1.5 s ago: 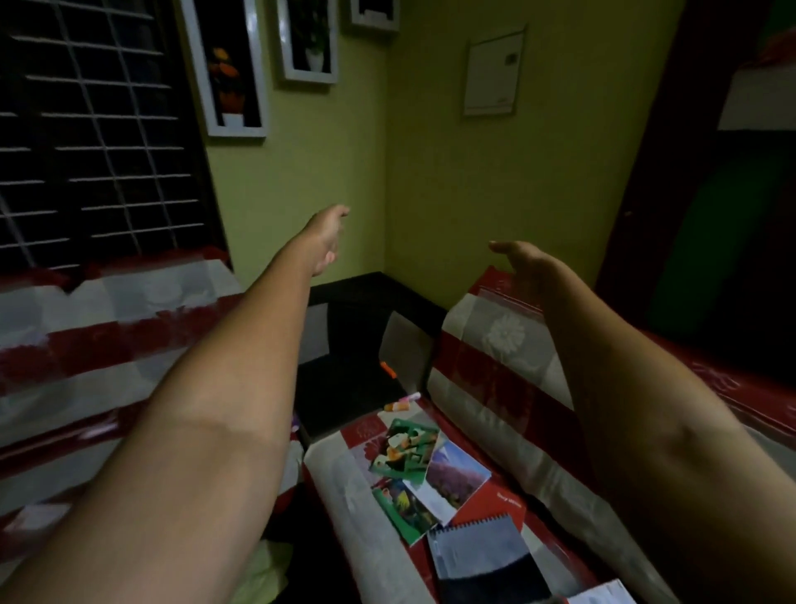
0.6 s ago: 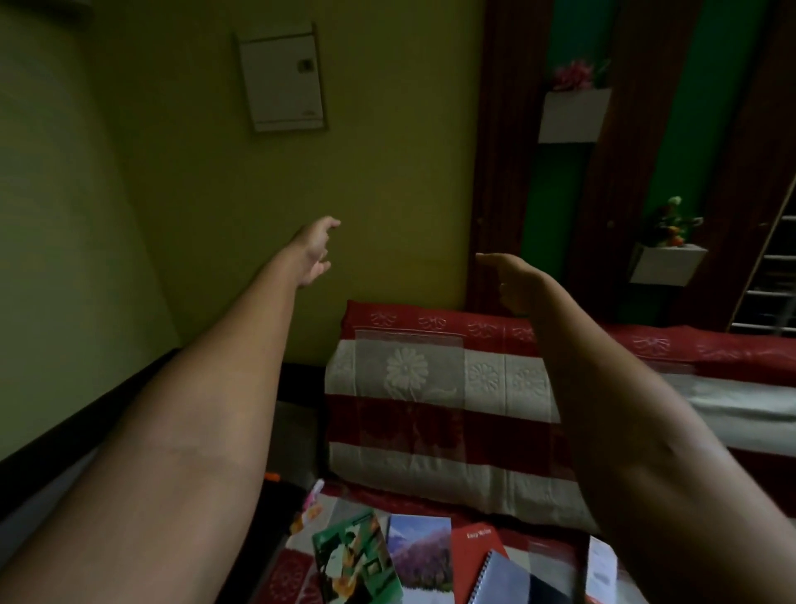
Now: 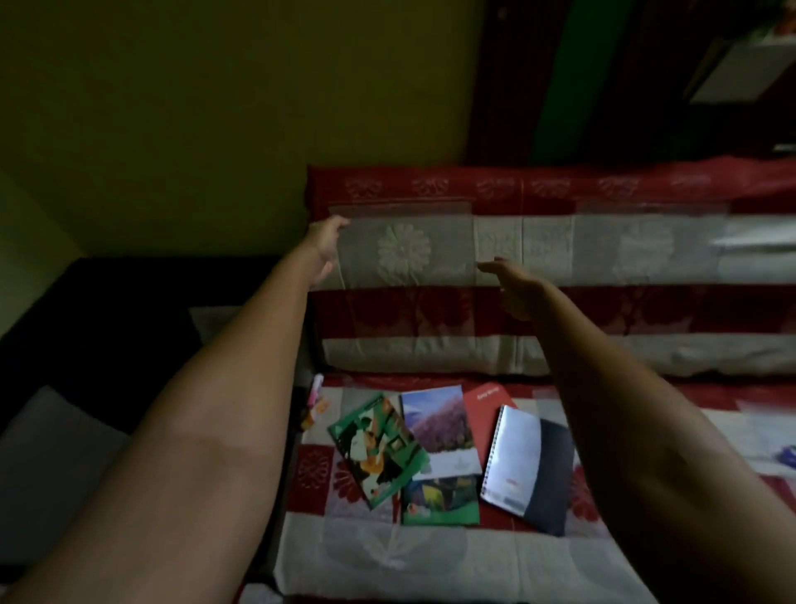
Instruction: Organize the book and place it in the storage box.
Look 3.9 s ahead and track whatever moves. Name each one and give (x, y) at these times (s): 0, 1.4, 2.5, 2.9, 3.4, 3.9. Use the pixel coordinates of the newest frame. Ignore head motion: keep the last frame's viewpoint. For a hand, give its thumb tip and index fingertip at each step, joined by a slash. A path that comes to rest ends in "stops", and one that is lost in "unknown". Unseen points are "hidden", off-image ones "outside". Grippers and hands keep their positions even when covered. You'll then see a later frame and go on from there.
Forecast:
green notebook with guitarist cover: (378, 450) (436, 425) (362, 454) (365, 459) (357, 458) (357, 458)
green notebook with parrot cover: (440, 499) (440, 499) (440, 499) (438, 467) (439, 469) (378, 447)
left hand: (346, 225)/(350, 229) (423, 424)/(403, 415) (338, 433)/(330, 419) (360, 434)/(352, 423) (407, 443)/(399, 438) (353, 425)/(346, 411)
right hand: (475, 268)/(482, 264) (451, 432)/(471, 424) (391, 446)/(392, 444) (424, 430)/(435, 431) (457, 455)/(479, 459) (402, 435)/(413, 434)

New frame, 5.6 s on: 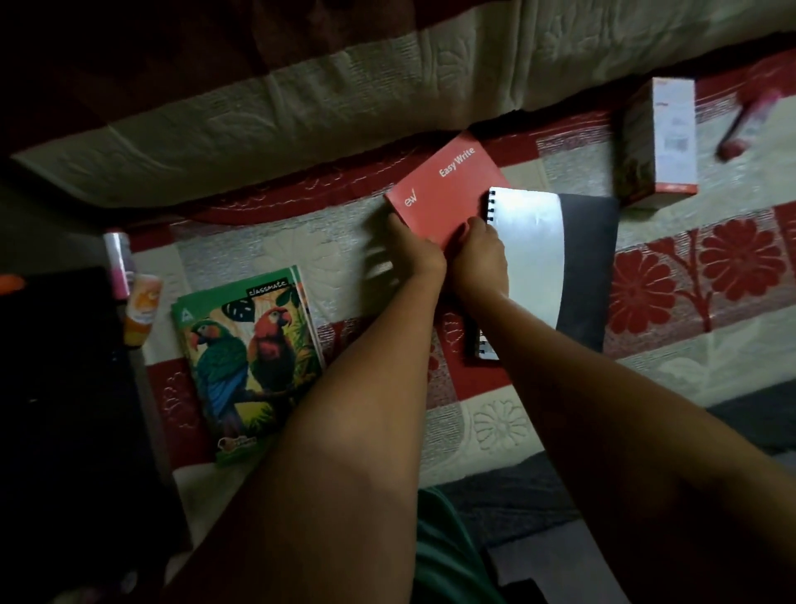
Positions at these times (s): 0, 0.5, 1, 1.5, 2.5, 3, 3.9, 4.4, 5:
green notebook with parrot cover: (246, 361) (246, 361) (246, 361) (288, 452) hidden hidden hidden hidden hidden
red Easy Write notebook: (448, 199) (327, 284) (275, 353) (290, 350) (320, 252) (373, 308) (320, 300) (320, 300) hidden
silver and black spiral notebook: (549, 271) (549, 271) (549, 271) (549, 271) (549, 271) (549, 271) (544, 280) (451, 259) (354, 316)
left hand: (424, 235)/(399, 215) (256, 267)/(258, 238) (204, 348)/(191, 330) (240, 331)/(228, 338) (260, 218)/(229, 229) (335, 277)/(293, 293) (507, 279)/(463, 269) (404, 251)/(370, 243) (316, 320)/(272, 319)
right hand: (458, 241)/(467, 229) (328, 248)/(372, 265) (279, 333)/(314, 319) (246, 331)/(305, 323) (322, 257)/(357, 202) (372, 302)/(399, 283) (552, 286)/(634, 287) (464, 260)/(514, 247) (371, 317)/(430, 285)

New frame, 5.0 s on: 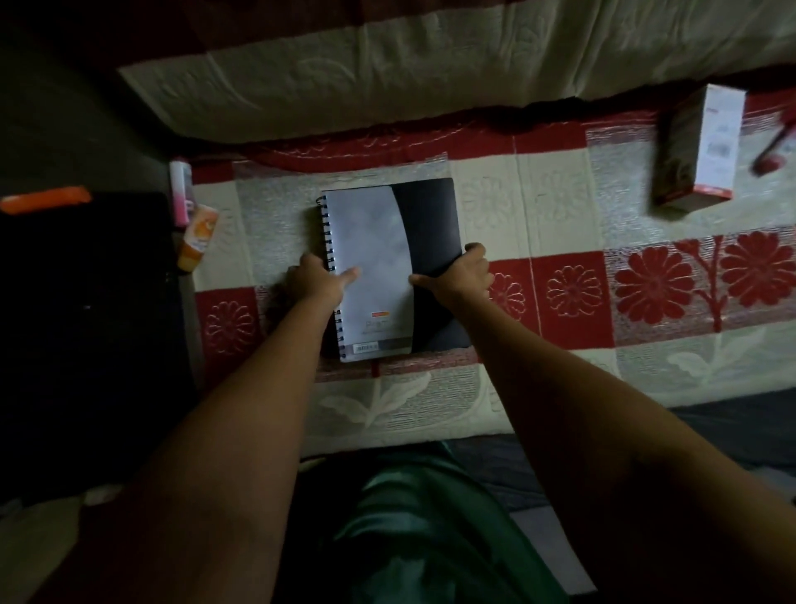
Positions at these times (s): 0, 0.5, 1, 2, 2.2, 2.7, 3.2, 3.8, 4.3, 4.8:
silver and black spiral notebook: (396, 269) (397, 269) (482, 236) hidden hidden hidden hidden hidden hidden hidden
left hand: (361, 268)/(317, 263) (388, 255)/(344, 260) (462, 209)/(413, 197) unknown
right hand: (411, 272)/(467, 252) (411, 265)/(438, 271) (520, 230)/(535, 237) unknown

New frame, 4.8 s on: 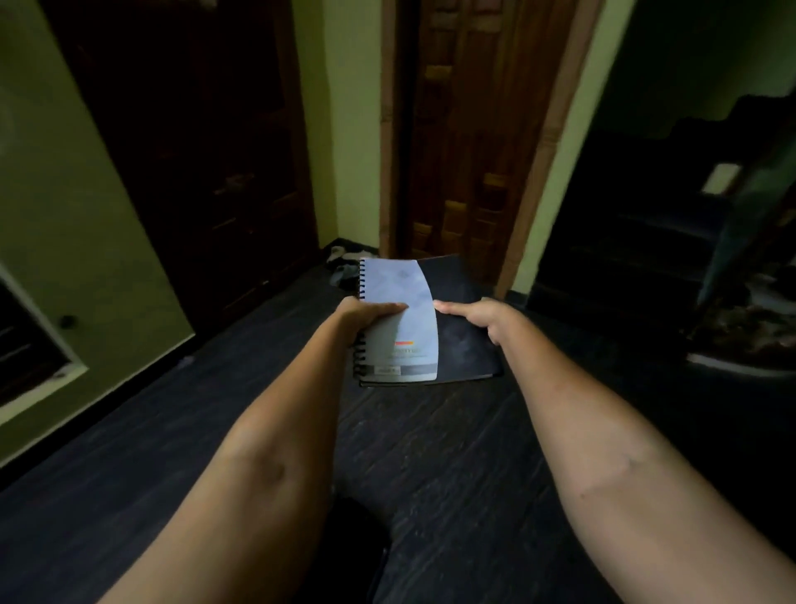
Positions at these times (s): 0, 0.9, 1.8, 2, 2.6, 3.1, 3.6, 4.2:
silver and black spiral notebook: (425, 320) (332, 325) (276, 373) (239, 407) (260, 529) (278, 555) stops
left hand: (408, 307)/(382, 311) (255, 281)/(269, 316) (257, 395)/(254, 413) (202, 418)/(217, 430) (228, 532)/(222, 554) (247, 569)/(233, 591) (279, 562)/(235, 562) (276, 564)/(239, 578)
right hand: (424, 300)/(456, 306) (316, 305)/(297, 312) (275, 349)/(289, 361) (252, 373)/(256, 386) (271, 508)/(269, 503) (283, 535)/(282, 526) (278, 525)/(293, 524) (287, 528)/(288, 528)

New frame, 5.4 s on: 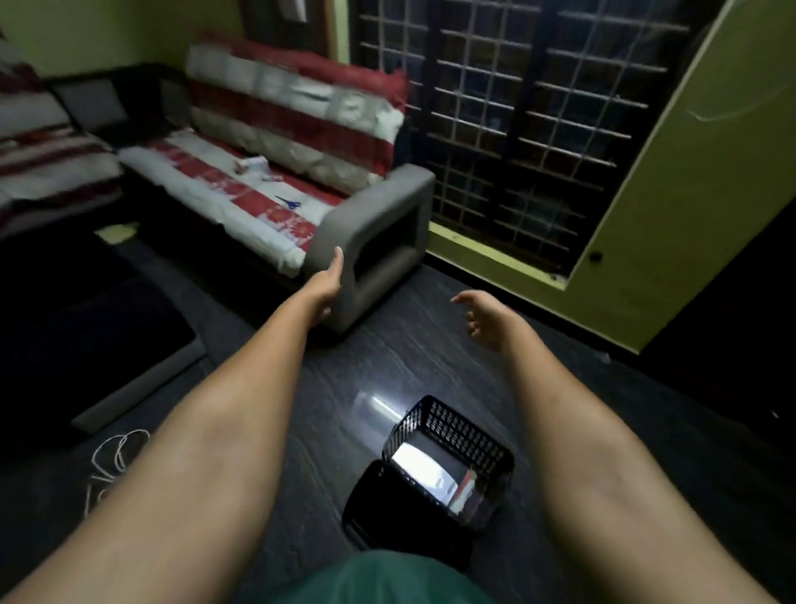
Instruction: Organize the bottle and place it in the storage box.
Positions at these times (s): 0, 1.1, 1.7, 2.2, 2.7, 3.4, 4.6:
left hand: (341, 245)/(339, 276) (60, 1)/(86, 53) outside outside outside outside (103, 141)/(107, 145)
right hand: (448, 302)/(454, 308) (211, 72)/(225, 81) (175, 18)/(177, 25) (135, 11)/(136, 19) (93, 8)/(98, 12) (81, 10)/(83, 13) (104, 141)/(108, 143)

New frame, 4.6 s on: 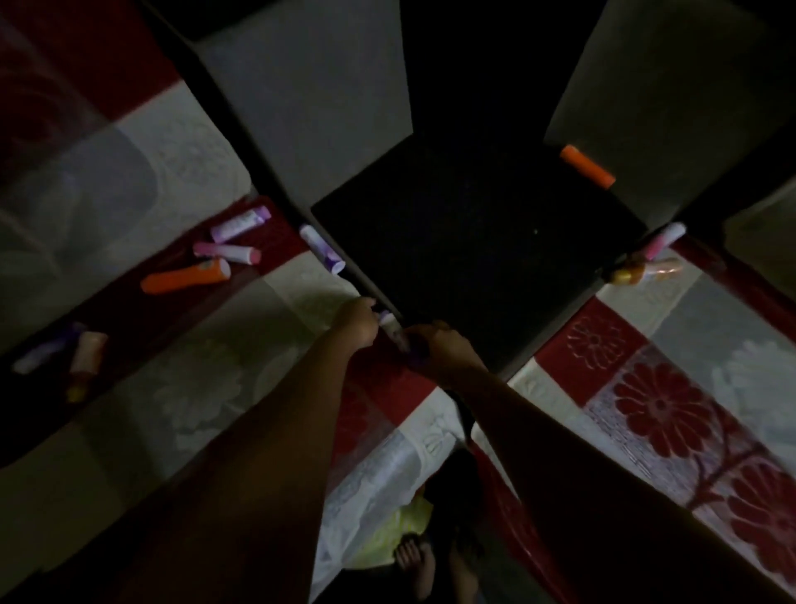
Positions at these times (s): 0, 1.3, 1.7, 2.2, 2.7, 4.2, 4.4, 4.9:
white and purple bottle: (393, 330) (446, 245) (585, 190) (600, 244) (634, 221) (526, 166) (598, 78) outside
white and purple bottle: (322, 249) (362, 221) (547, 181) (585, 217) (603, 205) hidden hidden hidden
peach tube with amber cap: (645, 271) (645, 271) (645, 271) (631, 276) (655, 221) (536, 182) (607, 114) outside
white and pink bottle: (662, 242) (662, 242) (662, 242) (662, 242) (662, 242) (606, 158) (706, 79) outside
bright orange bottle: (587, 166) (587, 166) (587, 166) (587, 166) (587, 166) (594, 140) (668, 65) outside
left hand: (379, 311)/(378, 306) (388, 235)/(374, 239) (602, 174)/(577, 198) (630, 230)/(604, 237) (642, 208)/(626, 211) (551, 148)/(535, 165) (642, 56)/(596, 89) outside
right hand: (404, 354)/(405, 333) (433, 263)/(443, 249) (563, 208)/(558, 224) (654, 272)/(643, 244) (659, 205)/(664, 215) (598, 166)/(612, 163) (667, 92)/(681, 103) outside

